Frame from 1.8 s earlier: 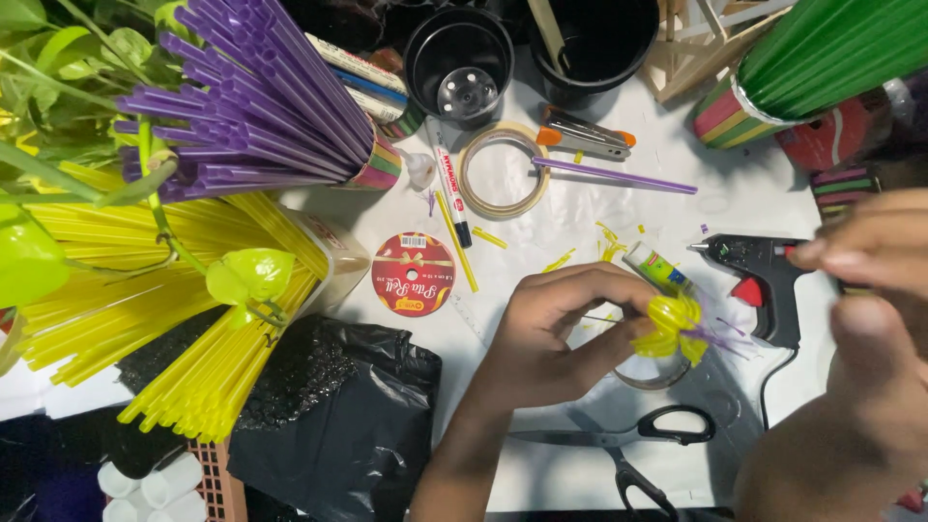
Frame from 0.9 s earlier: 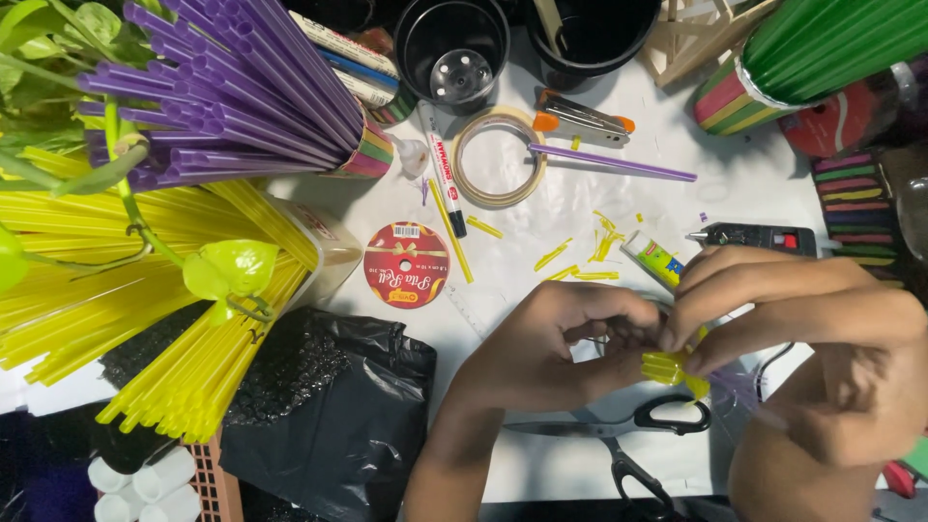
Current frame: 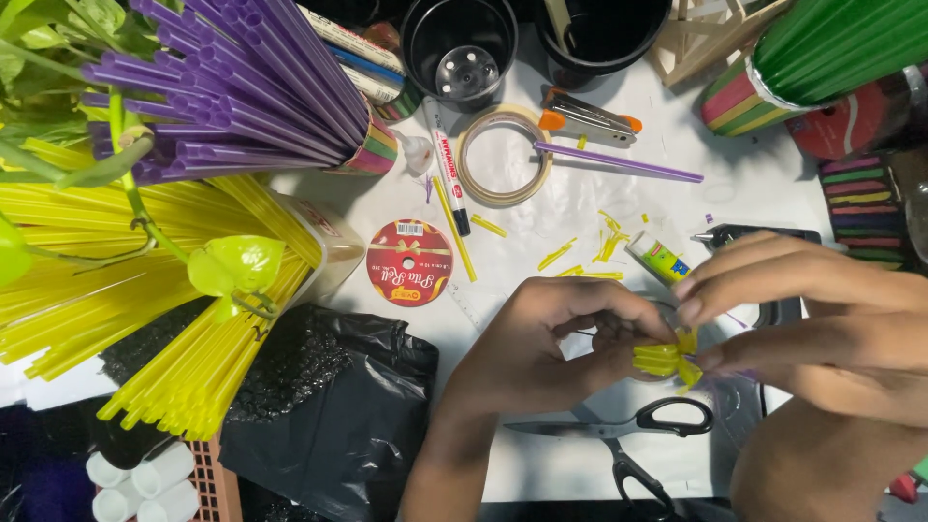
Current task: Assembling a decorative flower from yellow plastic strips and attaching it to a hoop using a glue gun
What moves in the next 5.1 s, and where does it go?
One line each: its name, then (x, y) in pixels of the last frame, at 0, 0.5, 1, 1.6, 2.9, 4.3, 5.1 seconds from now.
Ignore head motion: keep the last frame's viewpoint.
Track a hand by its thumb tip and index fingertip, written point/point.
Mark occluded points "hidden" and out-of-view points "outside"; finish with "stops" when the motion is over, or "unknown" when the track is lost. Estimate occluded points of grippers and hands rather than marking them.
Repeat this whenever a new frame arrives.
yellow straw flower with purple center: (674, 358) (675, 348) (697, 342) (695, 357) (645, 312) (660, 325) (646, 307)
left hand: (648, 348)/(658, 339) (633, 330)/(668, 328) (668, 325)/(689, 327) (658, 355)/(667, 344) (630, 307)/(610, 303) (638, 309)/(620, 306) (615, 297)/(611, 293)
right hand: (739, 379)/(703, 363) (737, 351)/(702, 345) (723, 352)/(733, 337) (854, 435)/(768, 349) (696, 313)/(680, 301) (674, 307)/(662, 318) (677, 297)/(663, 294)

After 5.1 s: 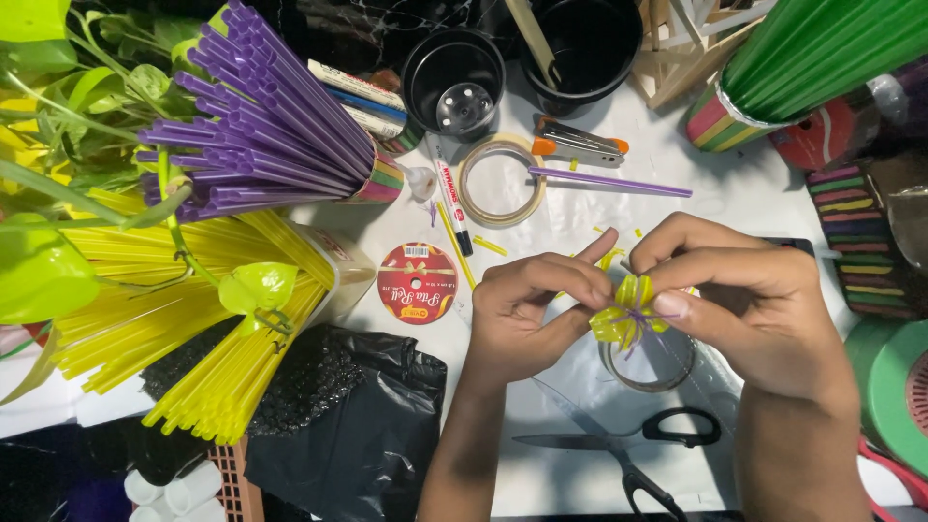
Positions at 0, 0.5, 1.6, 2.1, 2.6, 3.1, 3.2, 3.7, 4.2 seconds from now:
yellow straw flower with purple center: (629, 313) (624, 297) (622, 293) (619, 292) (594, 287) (610, 298) (613, 304) (610, 306) (573, 230)
left hand: (599, 305)/(594, 301) (603, 300)/(606, 277) (598, 293)/(602, 285) (598, 298)/(600, 287) (581, 304)/(572, 279) (593, 307)/(588, 293) (595, 311)/(591, 297) (591, 312)/(588, 279) (564, 252)/(545, 220)
right hand: (657, 303)/(647, 302) (653, 299)/(643, 282) (647, 288)/(635, 278) (652, 284)/(633, 275) (674, 274)/(645, 263) (670, 272)/(663, 254) (674, 277)/(661, 257) (689, 260)/(658, 255) (656, 240)/(664, 224)

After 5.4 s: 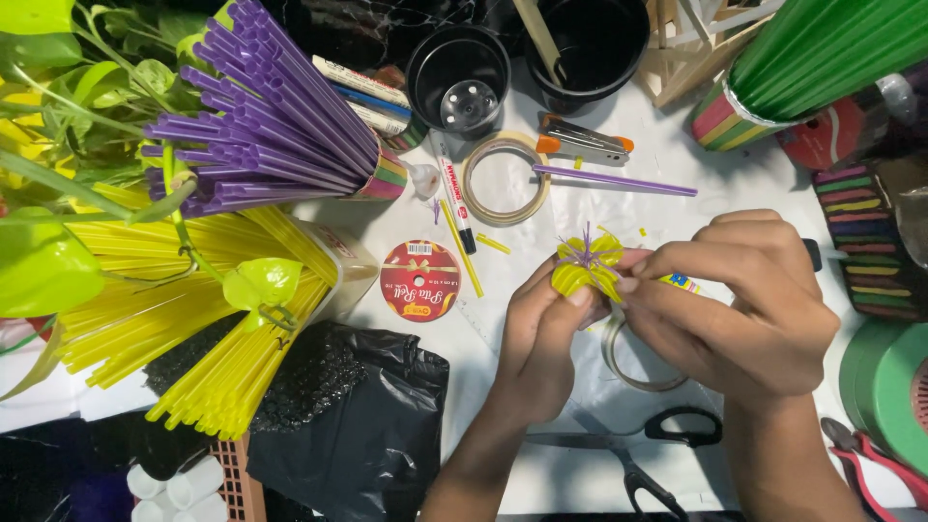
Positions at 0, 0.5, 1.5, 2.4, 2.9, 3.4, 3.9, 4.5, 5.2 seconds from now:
yellow straw flower with purple center: (589, 267) (595, 278) (598, 311) (592, 311) (591, 309) (590, 307) (590, 302) (594, 292) (652, 380)
left hand: (590, 292)/(632, 259) (595, 291)/(630, 274) (589, 330)/(633, 317) (583, 332)/(624, 300) (581, 331)/(625, 308) (583, 328)/(626, 316) (591, 310)/(624, 311) (601, 311)/(630, 286) (644, 403)/(640, 339)
right hand: (627, 285)/(627, 294) (629, 313)/(646, 307) (626, 339)/(665, 334) (649, 314)/(619, 314) (634, 320)/(625, 317) (618, 303)/(615, 304) (621, 322)/(640, 297) (663, 291)/(658, 278) (685, 367)/(665, 331)

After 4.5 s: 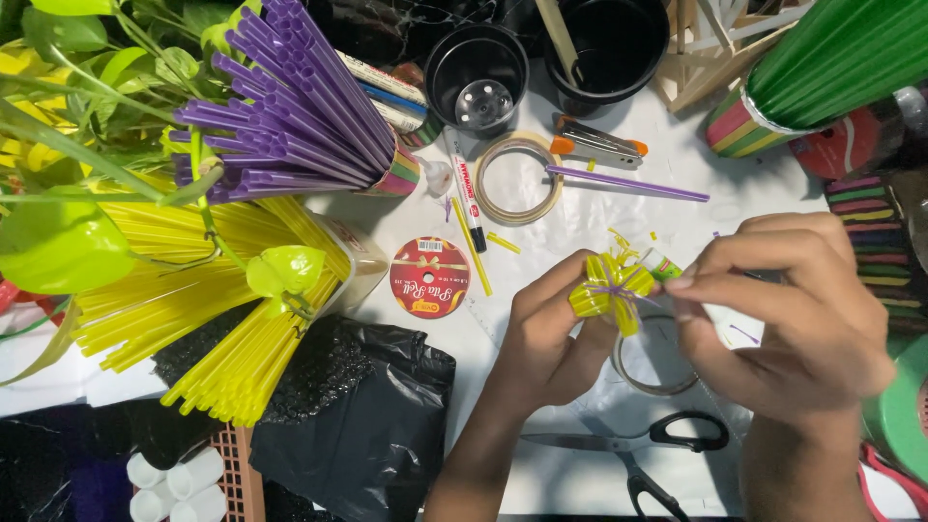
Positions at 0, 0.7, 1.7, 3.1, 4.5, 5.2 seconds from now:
yellow straw flower with purple center: (612, 291) (668, 380) (615, 348) (671, 408) (678, 420) (681, 425)
black hot glue gun: (817, 267) (817, 267) (817, 267) hidden outside outside
left hand: (620, 309)/(648, 287) (660, 402)/(657, 339) (593, 344)/(605, 327) (668, 434)/(688, 455) (650, 442)/(656, 433) (657, 448)/(660, 433)
right hand: (682, 292)/(677, 279) (703, 368)/(683, 332) (909, 289)/(891, 265) unknown

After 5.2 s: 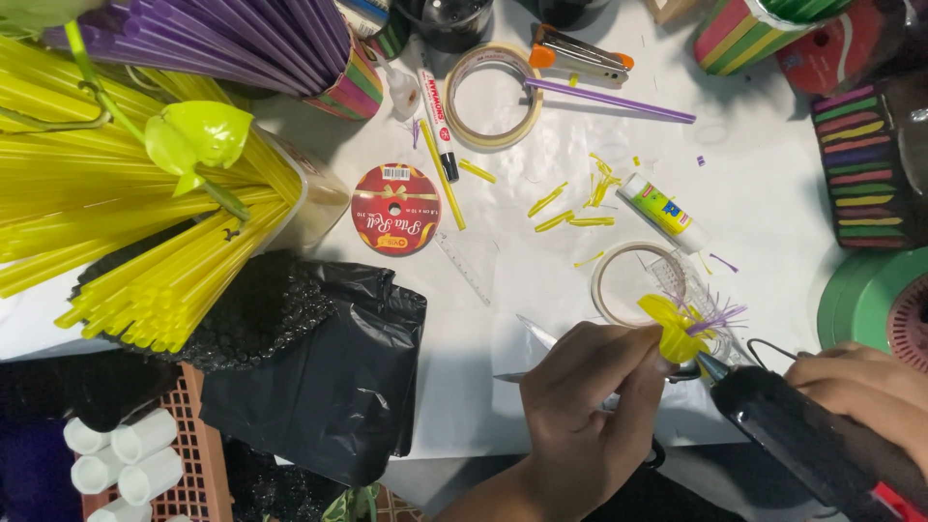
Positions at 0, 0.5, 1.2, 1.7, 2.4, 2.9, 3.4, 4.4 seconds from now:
yellow straw flower with purple center: (682, 328) (683, 332) (683, 340) (648, 324) (645, 329) (665, 364) (663, 362) (658, 385)
black hot glue gun: (795, 434) (807, 434) (817, 437) (863, 235) (751, 225) stops
left hand: (654, 354)/(658, 338) (658, 358)/(663, 339) (655, 364)/(658, 341) (628, 342)/(643, 357) (618, 352)/(621, 349) (652, 379)/(667, 398) (643, 392)/(617, 363) (660, 425)/(660, 409)
right hand: (835, 435)/(790, 422) (845, 432)/(830, 436) (826, 450)/(792, 396) (846, 285)/(818, 271) (775, 305)/(828, 244) (682, 404)/(715, 401) (693, 405)/(705, 390) (710, 411)/(692, 390)

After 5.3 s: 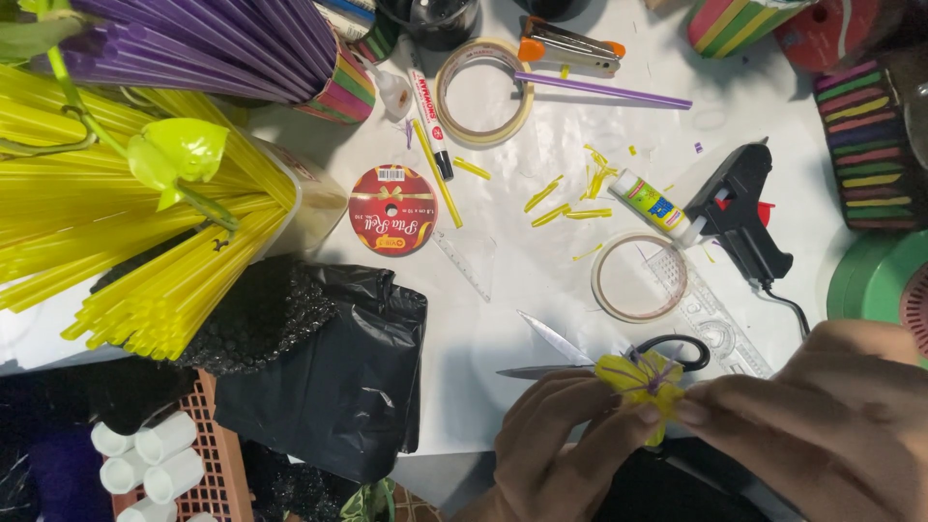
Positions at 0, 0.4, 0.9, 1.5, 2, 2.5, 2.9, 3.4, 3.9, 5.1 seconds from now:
yellow straw flower with purple center: (644, 387) (647, 393) (646, 395) (643, 391) (647, 389) (652, 385) (652, 382) (647, 385) (645, 379) (580, 296)
left hand: (644, 431)/(649, 413) (659, 420)/(654, 416) (662, 423)/(656, 422) (659, 415)/(653, 408) (651, 411)/(654, 412) (645, 418)/(663, 410) (643, 421)/(660, 409) (650, 434)/(644, 410) (646, 418)/(645, 396) (565, 320)/(502, 293)
right hand: (714, 446)/(678, 390) (722, 446)/(673, 388) (720, 428)/(671, 389) (708, 412)/(659, 390) (705, 428)/(701, 407) (702, 419)/(723, 413) (703, 420)/(714, 410) (722, 422)/(698, 416) (743, 426)/(703, 405) (752, 331)/(741, 299)

